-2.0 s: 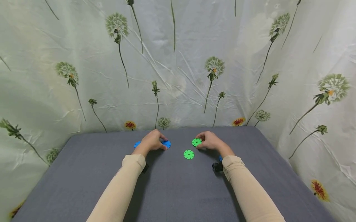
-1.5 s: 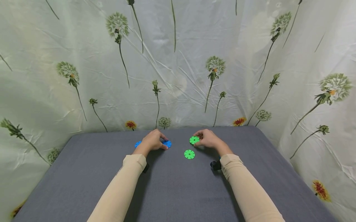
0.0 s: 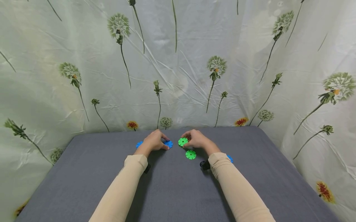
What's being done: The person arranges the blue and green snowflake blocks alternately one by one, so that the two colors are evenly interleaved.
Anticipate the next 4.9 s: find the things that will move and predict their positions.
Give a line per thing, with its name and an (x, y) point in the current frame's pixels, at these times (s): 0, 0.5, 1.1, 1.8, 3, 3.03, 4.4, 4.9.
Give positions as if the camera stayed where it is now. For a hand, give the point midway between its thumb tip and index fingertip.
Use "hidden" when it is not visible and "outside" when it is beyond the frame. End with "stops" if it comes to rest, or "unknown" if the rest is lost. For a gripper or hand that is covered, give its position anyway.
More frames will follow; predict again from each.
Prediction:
right hand: (180, 143) (179, 144) (178, 144) (178, 144) (178, 144) (178, 144) (186, 142) (201, 144)

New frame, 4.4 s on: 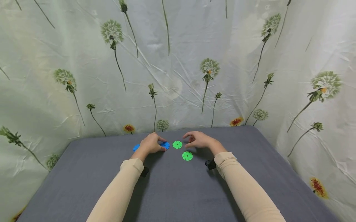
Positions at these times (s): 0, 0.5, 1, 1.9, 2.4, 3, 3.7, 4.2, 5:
left hand: (164, 147) (165, 145) (172, 144) (177, 145) stops
right hand: (182, 143) (197, 145) (213, 151) (224, 159) (224, 161) stops

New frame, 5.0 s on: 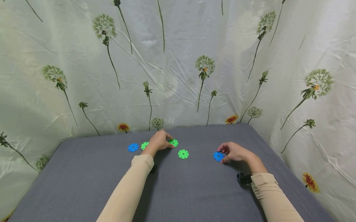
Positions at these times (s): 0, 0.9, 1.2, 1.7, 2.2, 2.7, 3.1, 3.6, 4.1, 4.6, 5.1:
blue snowflake block: (219, 157) (219, 156) (219, 156) (218, 155) (211, 148) (201, 143) (194, 142) (189, 141) (186, 141) stops
right hand: (219, 159) (219, 159) (218, 159) (216, 158) (210, 150) (199, 144) (192, 143) (187, 142) (184, 142) stops

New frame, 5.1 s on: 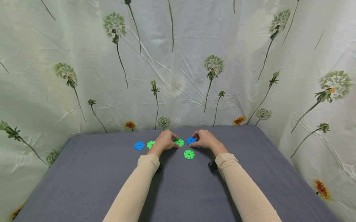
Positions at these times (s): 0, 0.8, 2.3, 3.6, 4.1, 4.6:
green snowflake block: (189, 154) (189, 154) (190, 155) (200, 156) stops
left hand: (179, 144) (179, 144) (178, 144) (185, 142) (189, 142) (190, 142)
right hand: (189, 143) (189, 143) (186, 157) (197, 158) stops

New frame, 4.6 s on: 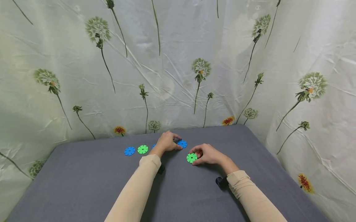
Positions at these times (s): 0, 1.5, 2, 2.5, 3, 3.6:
green snowflake block: (192, 158) (195, 147) (194, 144) stops
right hand: (189, 160) (193, 148) (192, 145) stops

